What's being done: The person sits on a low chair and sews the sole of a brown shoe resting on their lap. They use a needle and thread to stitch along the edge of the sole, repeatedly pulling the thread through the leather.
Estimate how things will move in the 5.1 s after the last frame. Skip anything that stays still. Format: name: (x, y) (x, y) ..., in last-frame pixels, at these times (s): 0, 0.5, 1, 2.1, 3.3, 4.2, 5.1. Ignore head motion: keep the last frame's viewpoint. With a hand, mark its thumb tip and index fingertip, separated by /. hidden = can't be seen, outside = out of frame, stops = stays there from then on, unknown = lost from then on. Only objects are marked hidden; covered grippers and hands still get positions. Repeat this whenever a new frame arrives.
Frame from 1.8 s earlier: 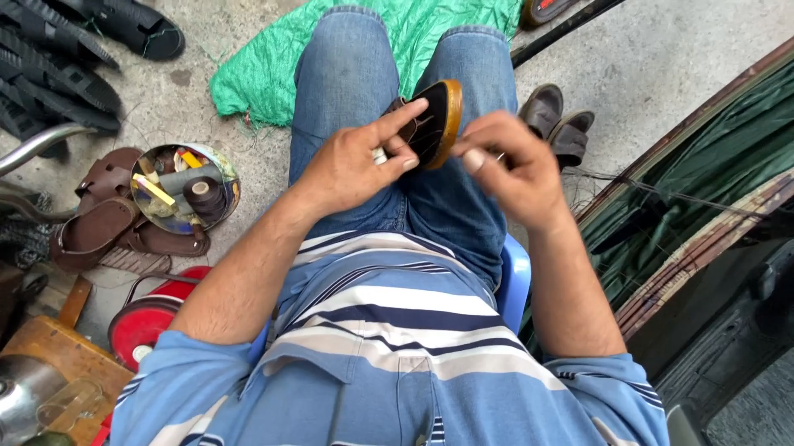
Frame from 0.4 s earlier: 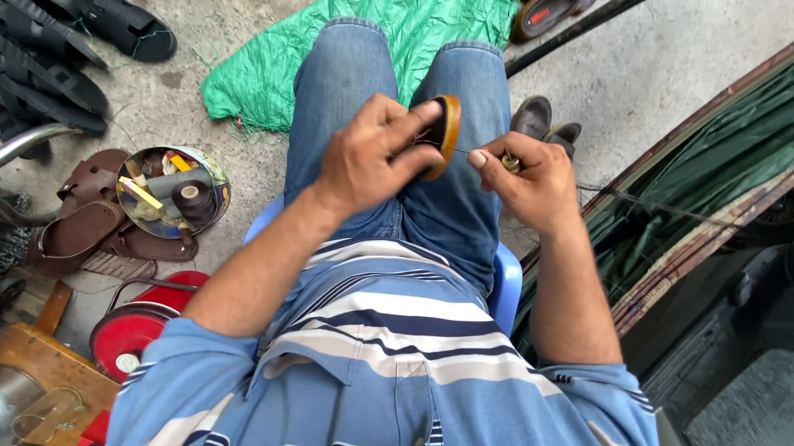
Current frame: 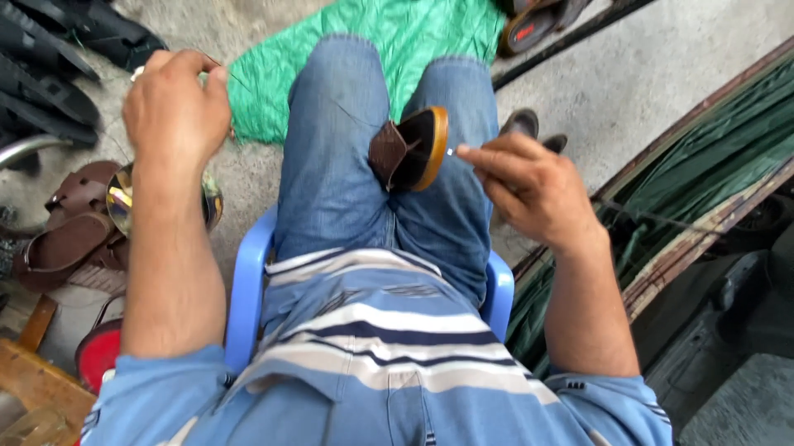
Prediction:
brown sandal with tan sole: (411, 150) (422, 139) (427, 135) (435, 157) (413, 154) stops
stitching awl with brass handle: (462, 155) (453, 149) (452, 149) (513, 181) (474, 183) (493, 151) hidden
dark sewing thread: (403, 151) hidden hidden hidden hidden (467, 147) (421, 160)
left hand: (218, 71)/(212, 73) (431, 163)/(433, 152) (439, 159)/(443, 156) (426, 159)/(455, 141) (394, 184)/(412, 178) (362, 119)/(372, 122) (164, 77)/(157, 56)
right hand: (483, 174)/(458, 150) (477, 167)/(453, 149) (468, 166)/(455, 151) (474, 185)/(471, 164) (447, 174)/(457, 140) (488, 164)/(475, 146) (564, 158)/(552, 125)

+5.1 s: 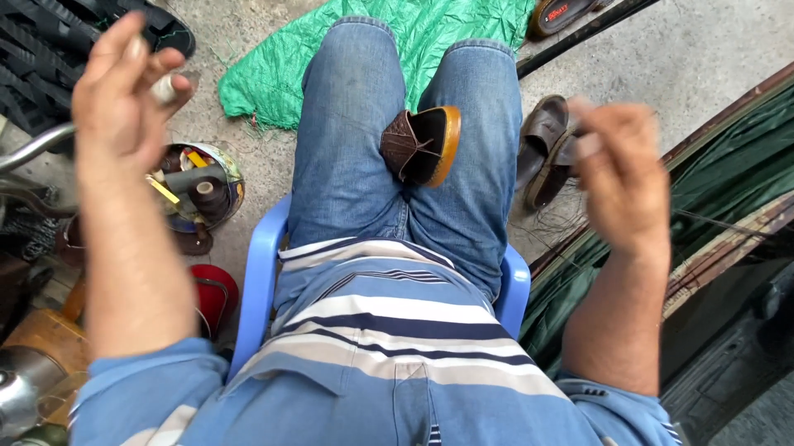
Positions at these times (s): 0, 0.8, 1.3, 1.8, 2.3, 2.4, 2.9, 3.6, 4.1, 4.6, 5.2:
brown sandal with tan sole: (421, 146) (425, 133) (420, 142) (439, 157) (437, 150) (430, 162) (422, 155) (420, 163) (429, 156) (416, 167) (420, 157)
stitching awl with brass handle: hidden (457, 147) (446, 180) (456, 174) (513, 189) (506, 198) (465, 203) (491, 200) (496, 186) (492, 180) (454, 174)
dark sewing thread: (424, 150) (330, 121) (319, 136) (319, 140) (331, 155) (334, 158) (416, 188) (434, 188) (455, 178) (422, 172) (324, 153)
left hand: (169, 67)/(163, 46) (447, 161)/(444, 152) (428, 189)/(431, 181) (432, 166)/(429, 159) (438, 168)/(468, 150) (433, 175)/(455, 148) (418, 211)/(427, 152) (400, 200)/(411, 196) (430, 184)/(440, 163) (318, 117)/(323, 112) (434, 186)/(436, 179)
right hand: (579, 148)/(567, 111) (482, 159)/(462, 140) (464, 202)/(453, 185) (470, 193)/(459, 181) (482, 203)/(492, 159) (469, 188)/(471, 181) (439, 201)/(430, 186) (469, 181)/(486, 150) (463, 182)/(464, 181) (492, 193)/(475, 162) (480, 193)/(456, 174)

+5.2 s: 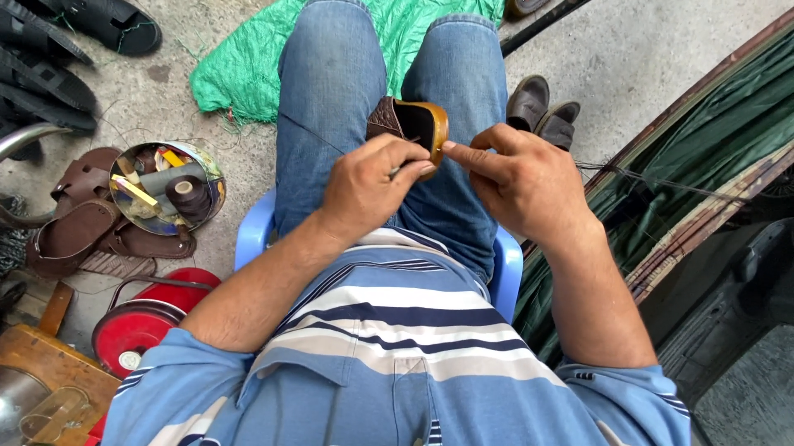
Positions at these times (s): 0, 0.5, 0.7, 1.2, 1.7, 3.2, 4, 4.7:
stitching awl with brass handle: (447, 149) (444, 146) (449, 149) (453, 147) (511, 153) (501, 168) (446, 142) (447, 159)
dark sewing thread: (310, 133) (312, 134) (413, 160) (311, 121) (457, 145) (452, 166) (304, 119) (306, 122)
left hand: (427, 163)/(428, 155) (436, 159)/(442, 153) (391, 163)/(388, 164) (431, 161)/(464, 125) (419, 154)/(440, 112) (420, 169)/(438, 127) (428, 164)/(424, 144) (434, 173)/(434, 170)
right hand: (474, 167)/(449, 148) (464, 157)/(448, 144) (466, 163)/(451, 148) (469, 171)/(455, 150) (468, 155)/(470, 150) (464, 167)/(459, 165) (480, 156)/(442, 139) (462, 178)/(452, 167)

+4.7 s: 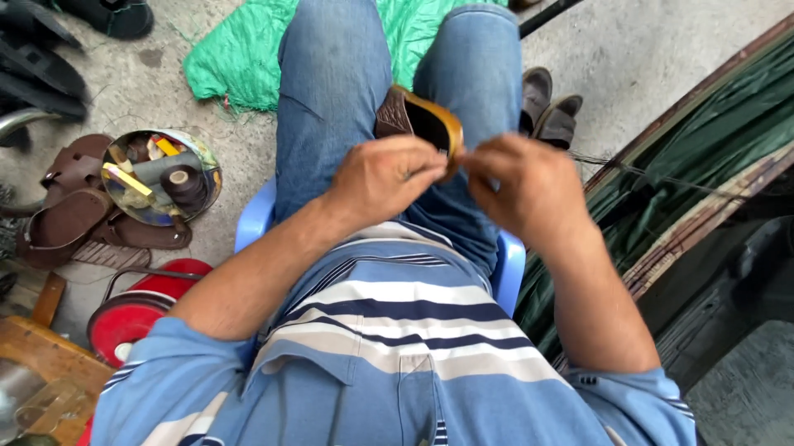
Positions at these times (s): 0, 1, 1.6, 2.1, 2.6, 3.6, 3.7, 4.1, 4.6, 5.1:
brown sandal with tan sole: (422, 126) (431, 138) (412, 143) (411, 137) (410, 147) (411, 135) (411, 132) (409, 147) (412, 137) (409, 135)
stitching awl with brass handle: (454, 156) (515, 176) (492, 191) (447, 205) (479, 191) (497, 199) (499, 188) (447, 177) (450, 175) (448, 170)
dark sewing thread: (310, 116) (487, 170) (416, 178) (308, 141) (414, 193) (412, 182) (412, 181) (412, 176) (383, 163) (353, 150)
left hand: (441, 171)/(441, 168) (449, 165)/(469, 151) (395, 206)/(412, 141) (410, 200)/(425, 156) (399, 213)/(408, 218) (440, 200)/(444, 169) (418, 176)/(422, 166) (364, 154)/(367, 112) (438, 187)/(437, 177) (434, 183)/(437, 179)
right hand: (469, 176)/(459, 165) (533, 208)/(518, 170) (459, 196)/(449, 190) (423, 198)/(415, 184) (455, 180)/(462, 152) (459, 195)/(462, 197) (470, 195)/(467, 174) (471, 194)/(446, 173) (479, 189)/(454, 167) (466, 182)/(456, 174)

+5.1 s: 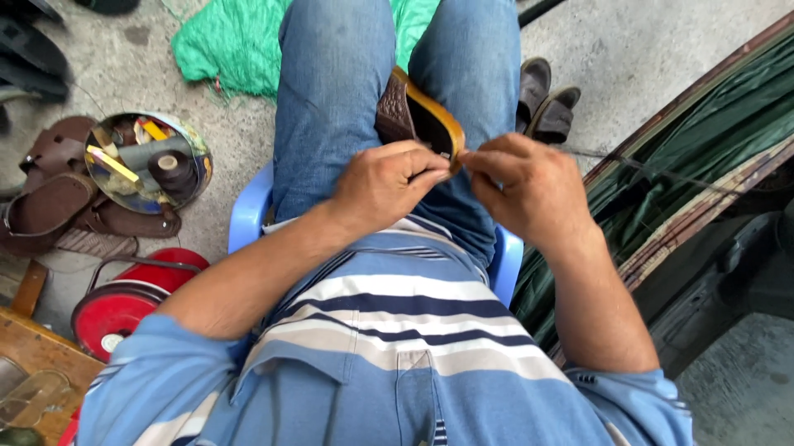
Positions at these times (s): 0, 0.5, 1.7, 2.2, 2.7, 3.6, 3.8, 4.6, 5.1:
brown sandal with tan sole: (419, 120) (434, 126) (427, 131) (427, 131) (422, 131) (432, 71) (432, 71) (433, 70) (444, 61)
stitching awl with brass handle: (457, 159) (464, 161) (567, 130) (500, 168) (500, 169) (550, 130) (485, 159) (460, 150) (469, 140)
dark sewing thread: (361, 133) (329, 117) (429, 157) (448, 166) (440, 160) (426, 147) (350, 107) (315, 132) (323, 118)
left hand: (442, 171)/(445, 167) (446, 158)/(465, 144) (415, 146)/(428, 125) (401, 210)/(409, 224) (428, 172)/(432, 127) (356, 112)/(362, 111) (212, 66)/(223, 63) (446, 156)/(448, 152) (446, 149)/(450, 145)
right hand: (475, 172)/(465, 163) (477, 179)/(468, 163) (531, 126)/(532, 122) (467, 163)/(466, 156) (465, 162)/(464, 166) (527, 150)/(520, 112) (486, 183)/(480, 147) (490, 174)/(465, 151) (485, 156)/(475, 146)

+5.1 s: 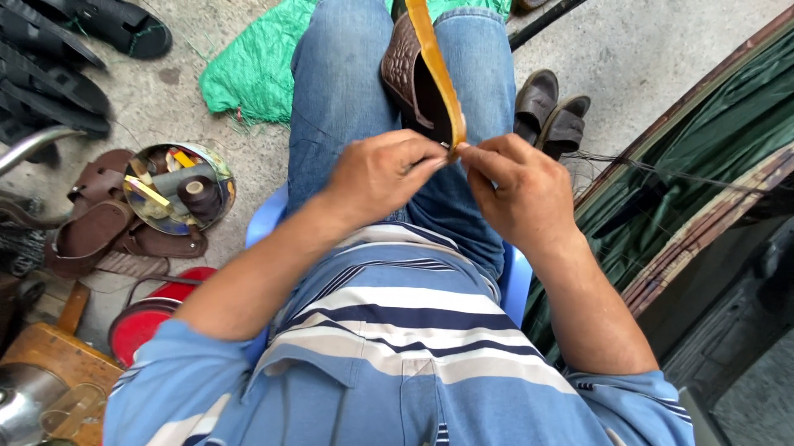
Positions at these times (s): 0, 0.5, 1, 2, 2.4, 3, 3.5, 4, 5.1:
brown sandal with tan sole: (424, 77) (430, 75) (424, 78) (413, 83) (413, 83) (413, 83) (409, 80) (402, 96) (414, 84)
stitching awl with brass handle: (457, 149) (459, 150) (514, 172) (478, 179) (653, 163) (493, 176) (491, 185) (445, 171) (453, 156)
dark sewing thread: (316, 136) (399, 145) (477, 153) (416, 169) (416, 161) (447, 171) (428, 169) (407, 167) (307, 124)
left hand: (433, 158)/(437, 154) (437, 148)/(448, 134) (438, 150)/(468, 135) (399, 189)/(410, 124) (396, 162)/(404, 149) (418, 200)/(431, 171) (438, 189)/(446, 160) (379, 159)/(398, 140) (436, 168)/(438, 164)
right hand: (474, 163)/(463, 155) (473, 170)/(463, 152) (507, 178)/(496, 142) (458, 178)/(440, 174) (693, 115)/(703, 111) (458, 167)/(454, 163) (460, 180)/(462, 180) (464, 184)/(446, 167) (472, 169)/(460, 158)

